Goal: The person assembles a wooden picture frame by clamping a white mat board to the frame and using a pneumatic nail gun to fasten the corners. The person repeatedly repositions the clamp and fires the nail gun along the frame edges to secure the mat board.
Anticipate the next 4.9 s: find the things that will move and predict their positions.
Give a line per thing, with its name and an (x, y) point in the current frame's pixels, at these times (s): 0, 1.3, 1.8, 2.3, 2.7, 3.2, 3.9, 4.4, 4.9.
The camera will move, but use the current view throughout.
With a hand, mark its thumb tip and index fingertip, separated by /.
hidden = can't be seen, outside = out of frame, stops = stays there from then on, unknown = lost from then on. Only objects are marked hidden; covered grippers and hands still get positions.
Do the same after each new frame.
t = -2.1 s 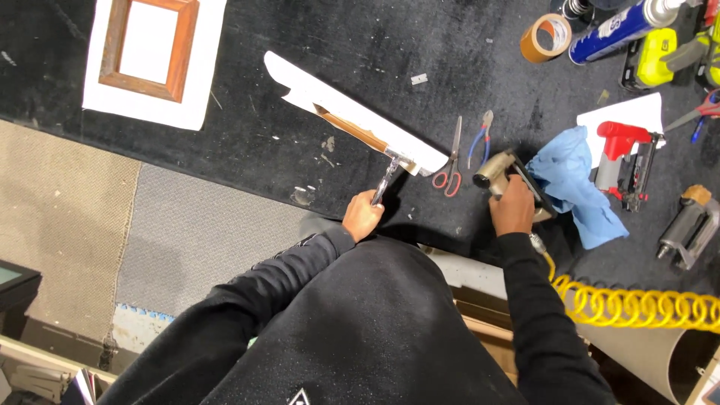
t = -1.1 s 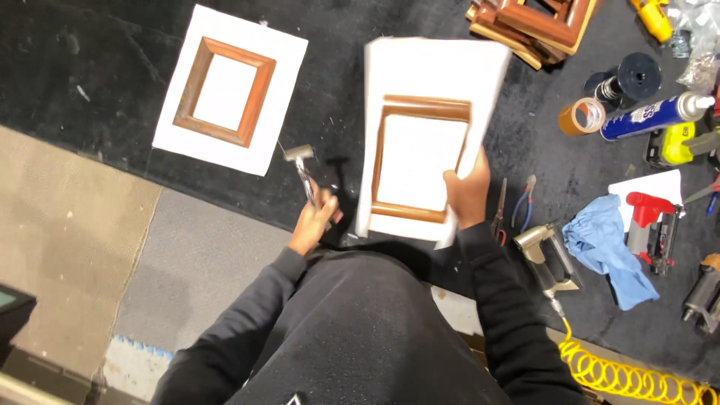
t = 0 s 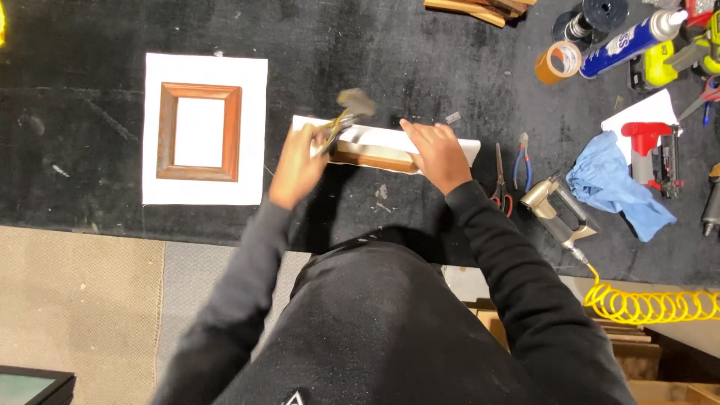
wooden frame wrapped in white canvas: (382, 146) (377, 143) (376, 141) (375, 141) (379, 132) (378, 136) stops
metal canvas stretching pliers: (341, 120) (404, 173) (405, 172) (403, 176) (402, 165) (400, 170) (400, 170) (392, 167) (393, 169)
left hand: (325, 155)/(319, 146) (400, 217)/(403, 195) (407, 205)/(407, 199) (400, 196)/(401, 193) (400, 182)/(401, 180) (396, 198)/(401, 183) (401, 200)/(400, 194) (396, 209)/(396, 193) (392, 193)/(393, 192)
right hand: (409, 150)/(404, 127) (417, 153)/(404, 120) (417, 153)/(404, 124) (418, 156)/(405, 128) (418, 150)/(410, 119) (425, 148)/(409, 124) stops

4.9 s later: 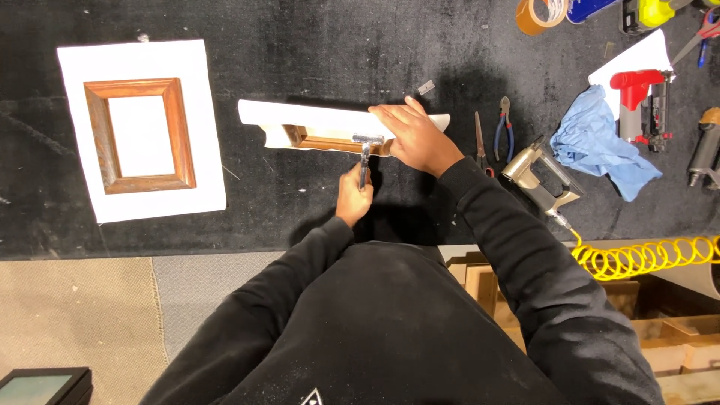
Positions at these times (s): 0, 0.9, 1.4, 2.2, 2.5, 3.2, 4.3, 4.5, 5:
wooden frame wrapped in white canvas: (340, 128) (342, 132) (347, 137) (349, 131) (351, 131) (349, 130) (350, 142) stops
metal canvas stretching pliers: (364, 159) (364, 167) (359, 171) (360, 168) (357, 162) (358, 161) (368, 167) (368, 168) (326, 159)
silver pneumatic staple gun: (539, 179) (539, 179) (536, 172) (376, 191) (370, 181) (376, 187) (412, 216) (404, 208) (388, 187)
yellow coiled air hose: (646, 256) (646, 256) (648, 258) (587, 274) (585, 275) (577, 279) (623, 259) (641, 201) (606, 232)
left hand: (366, 185)/(367, 184) (362, 192)/(362, 192) (355, 201)/(357, 200) (362, 194)/(361, 195) (368, 194)/(369, 191) (367, 191)/(365, 191) (366, 197)/(368, 194) (366, 199)/(366, 196) (326, 200)/(329, 183)
right hand: (395, 140)/(372, 111) (437, 137)/(417, 101) (516, 193)/(547, 164) (368, 224)/(379, 197) (356, 212)/(374, 198) (354, 212)/(375, 201) (418, 243)/(425, 153) (417, 225)/(405, 147) (399, 200)/(400, 131)

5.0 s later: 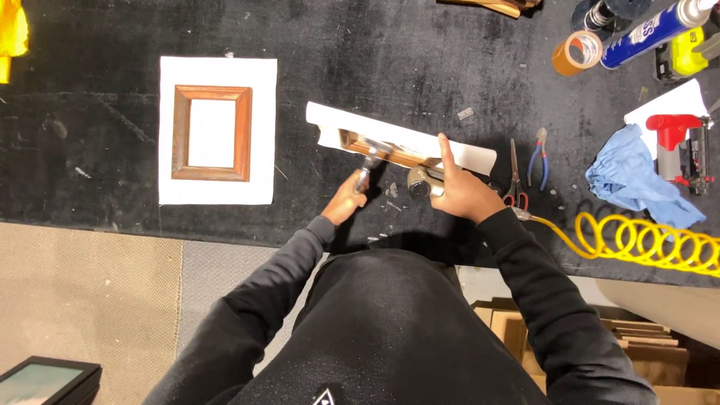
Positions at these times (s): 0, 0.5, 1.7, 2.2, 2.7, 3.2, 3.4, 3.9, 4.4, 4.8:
silver pneumatic staple gun: (428, 181) (430, 177) (437, 178) (436, 176) (438, 178) (438, 177) (437, 176) (439, 172) stops
yellow coiled air hose: (645, 242) (637, 227) (633, 205) (625, 205) (622, 200) (618, 198) (619, 196) (619, 195) (619, 190) (616, 186)
left hand: (363, 202)/(368, 187) (370, 200)/(374, 183) (373, 202)/(376, 185) (372, 214)/(374, 193) (374, 216)/(378, 190) (376, 209)/(379, 187) (377, 212)/(377, 191) (375, 208)/(374, 191) (374, 201)/(373, 190) (369, 190)/(368, 186)
right hand: (435, 198)/(442, 136) (442, 194)/(443, 133) (447, 195)/(441, 134) (449, 193)/(445, 133) (444, 196)/(443, 144) (446, 195)/(445, 133) (446, 193)/(444, 132) (446, 190)/(445, 130) stops

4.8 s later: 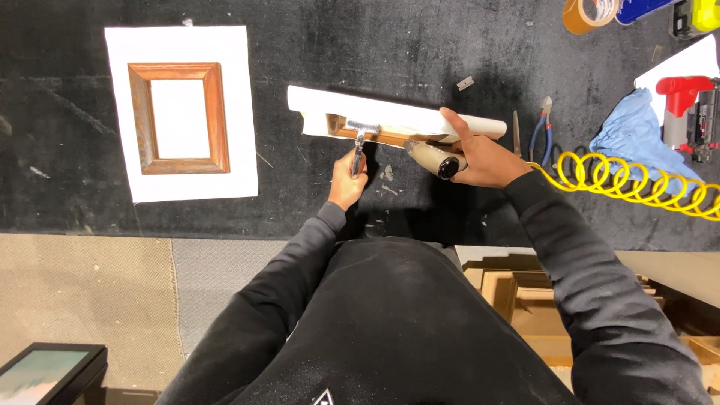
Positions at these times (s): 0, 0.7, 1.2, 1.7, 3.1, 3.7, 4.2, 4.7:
wooden frame wrapped in white canvas: (394, 119) (399, 107) (399, 113) (401, 111) (403, 115) (410, 131) stops
metal canvas stretching pliers: (359, 147) (365, 133) (359, 137) (358, 122) (351, 122) (377, 158) (329, 155) (325, 148)
silver pneumatic staple gun: (439, 159) (429, 161) (375, 145) (370, 142) (358, 149) (424, 163) (425, 152) (426, 149)
yellow coiled air hose: (636, 182) (620, 237) (595, 254) (599, 270) (597, 282) (649, 225) (649, 231) (647, 219)
left hand: (362, 176)/(361, 173) (362, 166)/(364, 163) (365, 169)/(367, 169) (369, 162)/(370, 159) (360, 174)/(363, 173) (381, 194)/(380, 181) (341, 194)/(338, 174) (341, 187)/(337, 167)
right hand: (449, 178)/(444, 111) (421, 195)/(431, 165) (361, 179)/(378, 165) (348, 173)/(365, 163) (340, 179)/(365, 156) (432, 181)/(429, 114) (433, 170)/(428, 112) (434, 168)/(428, 109)

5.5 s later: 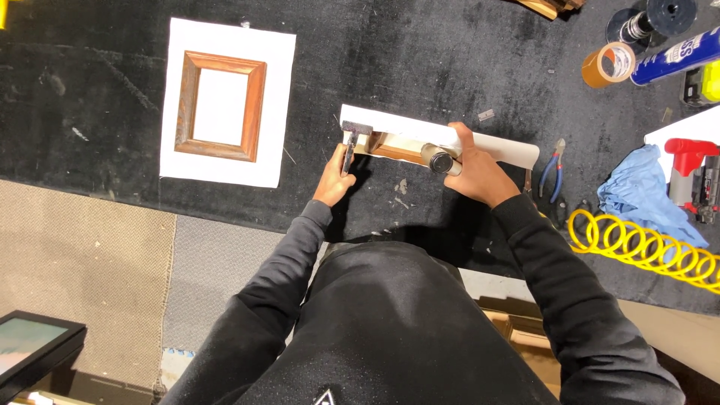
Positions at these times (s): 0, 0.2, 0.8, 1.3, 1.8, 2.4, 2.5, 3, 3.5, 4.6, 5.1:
wooden frame wrapped in white canvas: (435, 139) (435, 138) (434, 137) (434, 139) (435, 141) (436, 144) (437, 146) (424, 172) (421, 177) (400, 184) (435, 127)
metal canvas stretching pliers: (351, 146) (352, 145) (350, 142) (347, 140) (346, 145) (351, 149) (351, 152) (346, 185) (327, 230) (338, 183) (338, 183)
silver pneumatic staple gun: (442, 160) (441, 158) (441, 155) (415, 177) (366, 160) (367, 163) (381, 171) (472, 229) (459, 239) stops
yellow coiled air hose: (644, 245) (640, 240) (632, 232) (601, 260) (579, 264) (592, 284) (597, 278) (634, 312) (667, 332) stops
left hand: (351, 181)/(352, 160) (347, 177)/(349, 162) (345, 175)/(348, 168) (343, 175)/(344, 170) (352, 174)/(348, 171) (353, 175)/(347, 172) (344, 178)/(343, 175) (339, 208)/(341, 202) (312, 265)/(318, 251) (367, 188)/(351, 117) (399, 133)/(387, 133)
right hand: (450, 178)/(451, 127) (449, 175)/(450, 124) (450, 173)/(450, 123) (415, 208)/(419, 182) (366, 193)/(375, 171) (357, 191)/(380, 166) (371, 198)/(391, 172) (444, 237)/(465, 218) (437, 197)/(433, 206) (461, 188)/(447, 204) (539, 142)/(536, 135)

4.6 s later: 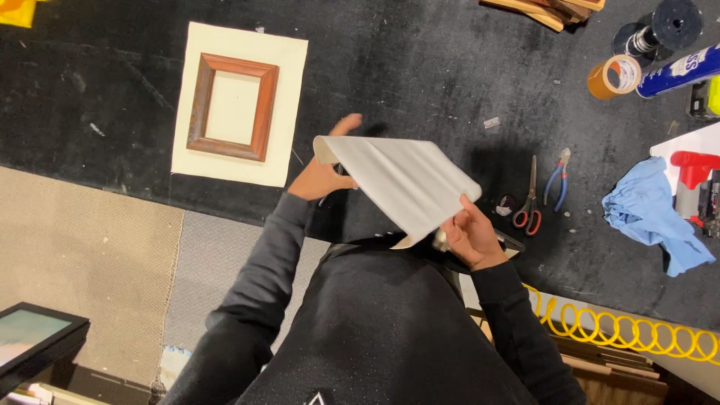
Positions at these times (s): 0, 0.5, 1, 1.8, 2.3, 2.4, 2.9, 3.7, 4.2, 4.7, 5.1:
wooden frame wrapped in white canvas: (403, 186) (439, 130) (429, 133) (414, 154) (419, 160) (417, 163) (418, 155) (425, 149) (429, 150) (423, 148) (422, 147)
metal canvas stretching pliers: (334, 178) (334, 178) (334, 178) (334, 178) (334, 178) (334, 178) (330, 170) (399, 181) (434, 180) (432, 171) (430, 165)
left hand: (369, 187)/(356, 117) (403, 135)/(391, 135) (406, 116)/(377, 120) (409, 148)/(402, 110) (391, 156)/(393, 162) (392, 164)/(396, 164) (333, 208)/(309, 175) (384, 227)/(393, 196) (405, 222)/(407, 195) (409, 203)/(407, 197) (406, 196)/(407, 193)
right hand: (463, 191)/(449, 206) (541, 146)/(539, 139) (494, 104)/(490, 66) (441, 128)/(435, 126) (442, 156)/(429, 146) (438, 157)/(434, 158) (448, 130)/(432, 116) (469, 132)/(457, 109) (463, 143)/(461, 118) (460, 142)/(457, 121) (458, 146)/(454, 125)

